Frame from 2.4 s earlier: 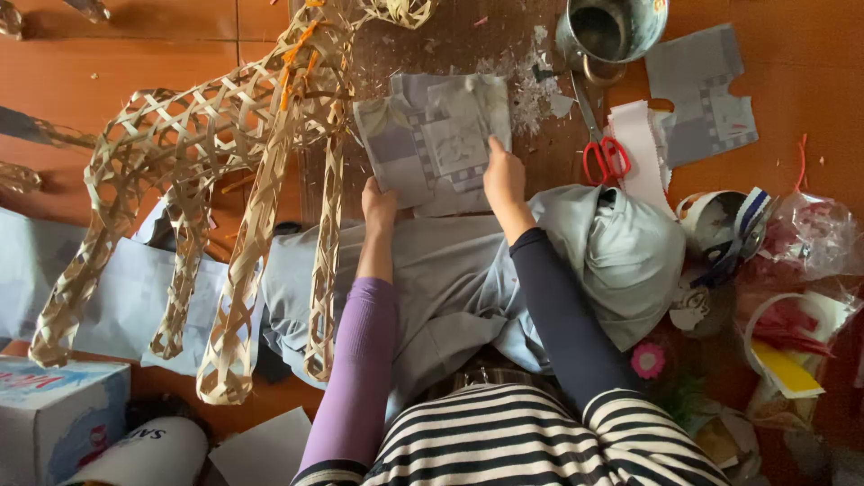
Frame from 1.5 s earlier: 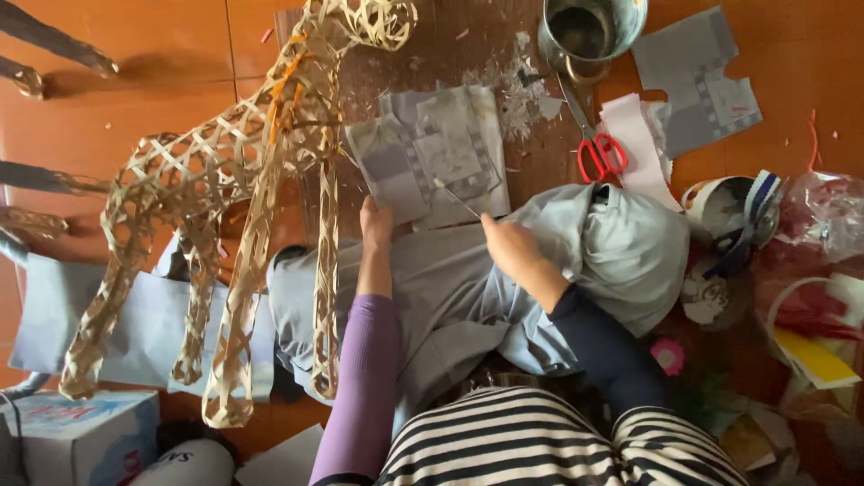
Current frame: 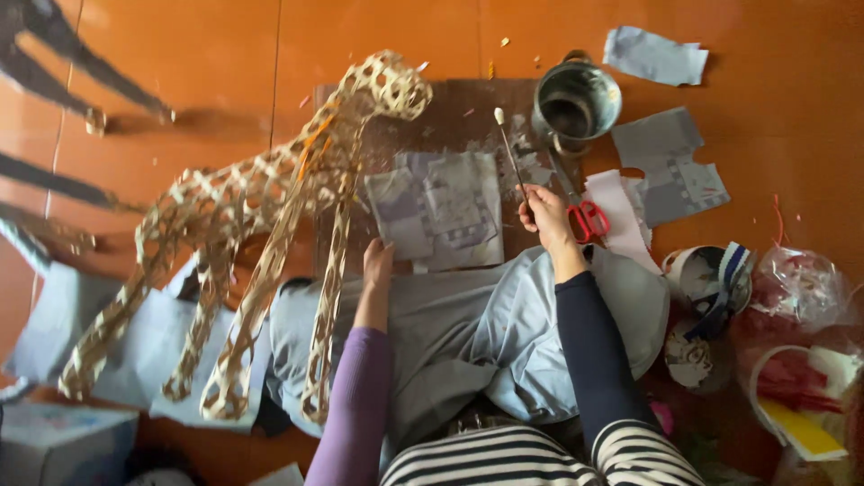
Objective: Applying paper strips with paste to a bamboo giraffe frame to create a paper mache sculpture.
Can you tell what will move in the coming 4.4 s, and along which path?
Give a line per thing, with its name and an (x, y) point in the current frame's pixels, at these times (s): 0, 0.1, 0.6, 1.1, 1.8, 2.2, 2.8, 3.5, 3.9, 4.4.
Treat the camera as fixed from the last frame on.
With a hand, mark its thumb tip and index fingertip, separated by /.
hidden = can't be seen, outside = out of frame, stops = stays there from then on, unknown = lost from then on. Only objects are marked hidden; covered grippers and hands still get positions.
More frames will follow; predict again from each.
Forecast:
grey patterned paper piece: (412, 209) (412, 208) (409, 222) (409, 216) (411, 216) (410, 221) (408, 221) (413, 223) (405, 214) (398, 220)
thin paste brush: (513, 159) (477, 177) (359, 223) (378, 286) (422, 269) (414, 206) (420, 290) (472, 227) (594, 139) (617, 181)
left hand: (393, 239)/(392, 233) (393, 240)/(395, 233) (394, 252)/(401, 253) (387, 243)/(397, 246) (388, 245)/(397, 246) (387, 249)/(395, 247) (388, 246)/(397, 248) (389, 247)/(400, 243) (388, 240)/(396, 240) (378, 245)/(387, 237)
right hand: (527, 188)/(516, 190) (506, 206)/(494, 204) (411, 237)/(397, 222) (439, 305)/(427, 289) (466, 286)/(459, 274) (446, 236)/(441, 218) (458, 310)/(450, 296) (502, 249)/(495, 232) (594, 145)/(579, 144) (458, 236)/(423, 243)

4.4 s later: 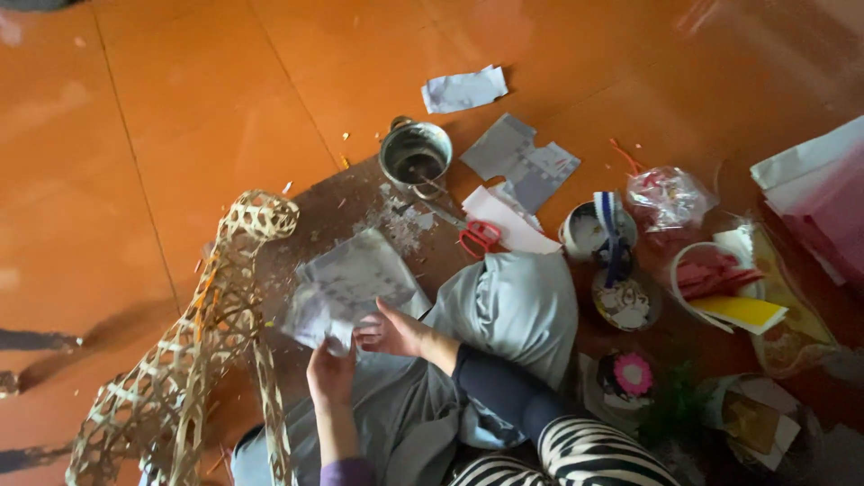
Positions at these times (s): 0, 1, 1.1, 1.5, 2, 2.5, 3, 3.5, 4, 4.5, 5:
woven bamboo giraffe frame: (175, 378) (228, 378) (234, 378) (340, 340) (355, 331) (352, 351) (359, 354) (352, 348) (356, 347) (360, 341) (354, 347)
grey patterned paper piece: (328, 313) (400, 284) (397, 286) (448, 270) (457, 257) (394, 313) (402, 320) (405, 307) (400, 303) (403, 303) (398, 310)
right hand: (380, 299)/(358, 320) (428, 277)/(392, 288) (435, 286)/(400, 285) (455, 298)/(420, 289) (456, 303)/(444, 286) (385, 383)/(357, 340) (432, 286)/(432, 265) (439, 251)/(445, 251) (401, 316)/(385, 303) (419, 334)/(382, 295) (420, 337)/(384, 297)

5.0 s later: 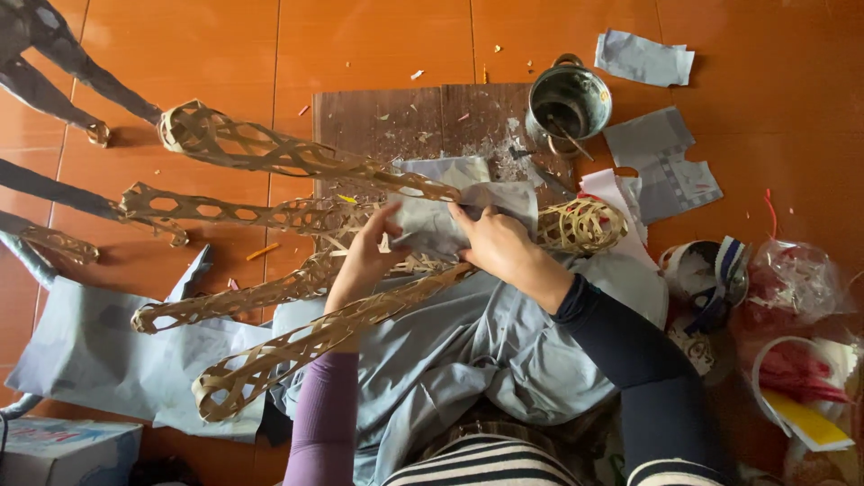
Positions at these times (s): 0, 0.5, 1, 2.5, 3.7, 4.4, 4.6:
woven bamboo giraffe frame: (402, 232) (397, 239) (390, 229) (418, 217) (390, 224) stops
grey patterned paper piece: (462, 219) (455, 227) (462, 214) (443, 202) (432, 203) stops
left hand: (413, 252)/(402, 210) (389, 268)/(393, 262) (439, 217)/(443, 193) (436, 234)/(444, 214) (448, 242)/(449, 237) (423, 271)/(425, 268) (431, 269)/(441, 263)
right hand: (466, 254)/(453, 200) (457, 254)/(449, 196) (455, 249)/(449, 200) (448, 208)/(439, 166) (451, 206)/(442, 160) stops

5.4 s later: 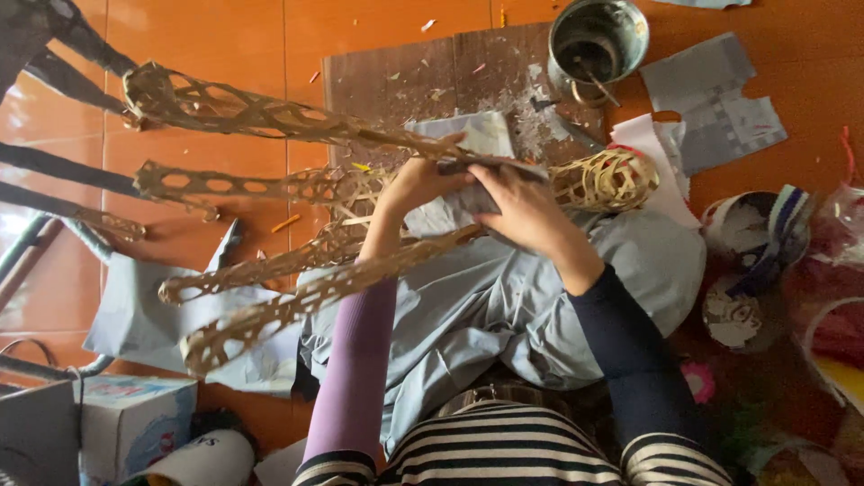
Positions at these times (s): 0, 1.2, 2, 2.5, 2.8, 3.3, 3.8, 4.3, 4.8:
woven bamboo giraffe frame: (405, 200) (429, 204) (419, 201) (417, 211) (419, 204) (400, 242) (392, 241) stops
grey patterned paper piece: (462, 200) (501, 198) (493, 219) (490, 212) (483, 185) (440, 220) (425, 191) (368, 167) (380, 187)
left hand: (466, 172)/(454, 126) (493, 183)/(477, 181) (488, 188)/(499, 148) (487, 178)/(490, 166) (454, 150)/(463, 135) (418, 152)/(436, 132) (370, 145)/(388, 120) (258, 138)/(305, 114) (284, 151)/(324, 137)
right hand: (475, 219)/(472, 166) (547, 166)/(550, 153) (486, 183)/(473, 177) (502, 137)/(497, 119) (521, 111)/(519, 78) (458, 272)/(431, 174) (479, 255)/(484, 240) (473, 281)/(475, 286) (450, 231)/(454, 207)

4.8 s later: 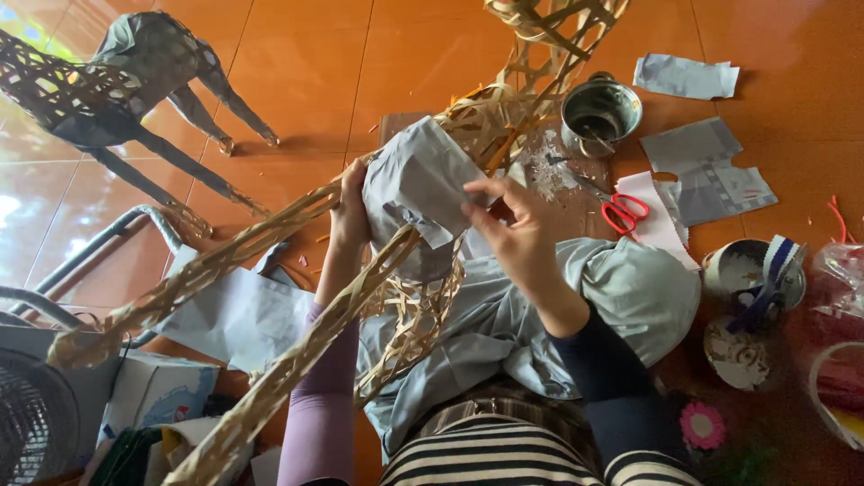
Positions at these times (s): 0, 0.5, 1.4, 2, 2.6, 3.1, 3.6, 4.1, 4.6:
woven bamboo giraffe frame: (421, 243) (420, 248) (422, 248) (418, 246) (418, 251) (422, 250) (422, 251) (424, 249) (363, 159)
grey patterned paper piece: (419, 186) (411, 197) (413, 195) (409, 190) (407, 196) (413, 192) (416, 193) (420, 191) (316, 110)
left hand: (355, 163)/(384, 159) (351, 173)/(379, 163) (354, 171)/(382, 161) (355, 171)/(376, 159) (351, 175)/(376, 165) (358, 178)/(382, 167) (364, 176)/(386, 165) (368, 173)/(388, 164) (235, 90)/(279, 65)
right hand: (463, 208)/(466, 187) (464, 216)/(469, 212) (469, 197)/(482, 192) (461, 207)/(459, 189) (461, 203)/(452, 196) (466, 200)/(468, 193) (467, 196)/(462, 197) (471, 199)/(467, 191) (504, 170)/(497, 145)

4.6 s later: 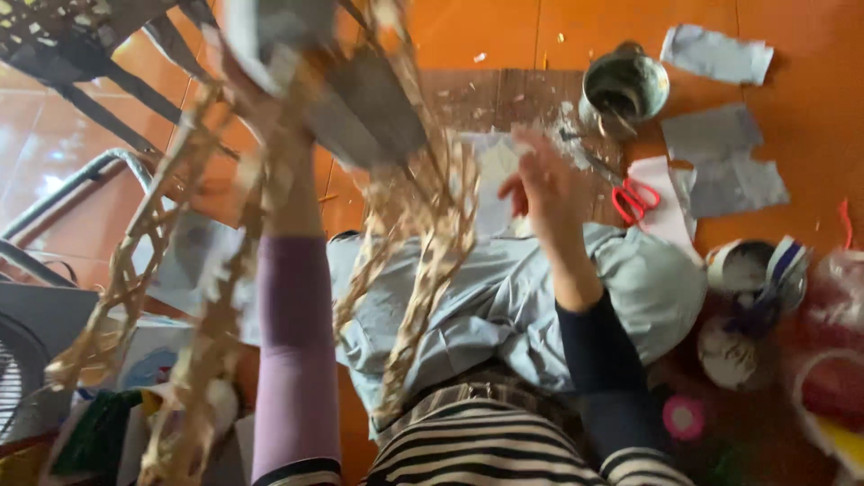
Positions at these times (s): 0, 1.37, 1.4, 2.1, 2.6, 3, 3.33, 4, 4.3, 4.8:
woven bamboo giraffe frame: (378, 135) (413, 147) stops
grey patterned paper piece: (324, 74) (357, 79) (357, 79) hidden hidden hidden hidden hidden hidden hidden
white paper sheet: hidden (184, 426) (184, 426) (184, 426) (296, 410) (304, 397) (189, 259) (311, 242) (316, 250) (341, 284)
left hand: (239, 41)/(290, 19) (387, 175)/(394, 169) (383, 179)/(388, 171) (261, 412)/(248, 412) (290, 412)/(279, 413) (318, 412)/(311, 408) (226, 317)/(233, 312) (326, 280)/(336, 283) (330, 278)/(339, 276) (388, 267)/(397, 262)
right hand: (521, 161)/(516, 135) (473, 177)/(462, 182) (476, 190)/(467, 193) (481, 243)/(483, 248) (465, 248)/(467, 249) (463, 242)/(463, 242) (456, 244)/(461, 249) (428, 264)/(431, 270) (435, 255)/(435, 264) (377, 293)/(383, 275)

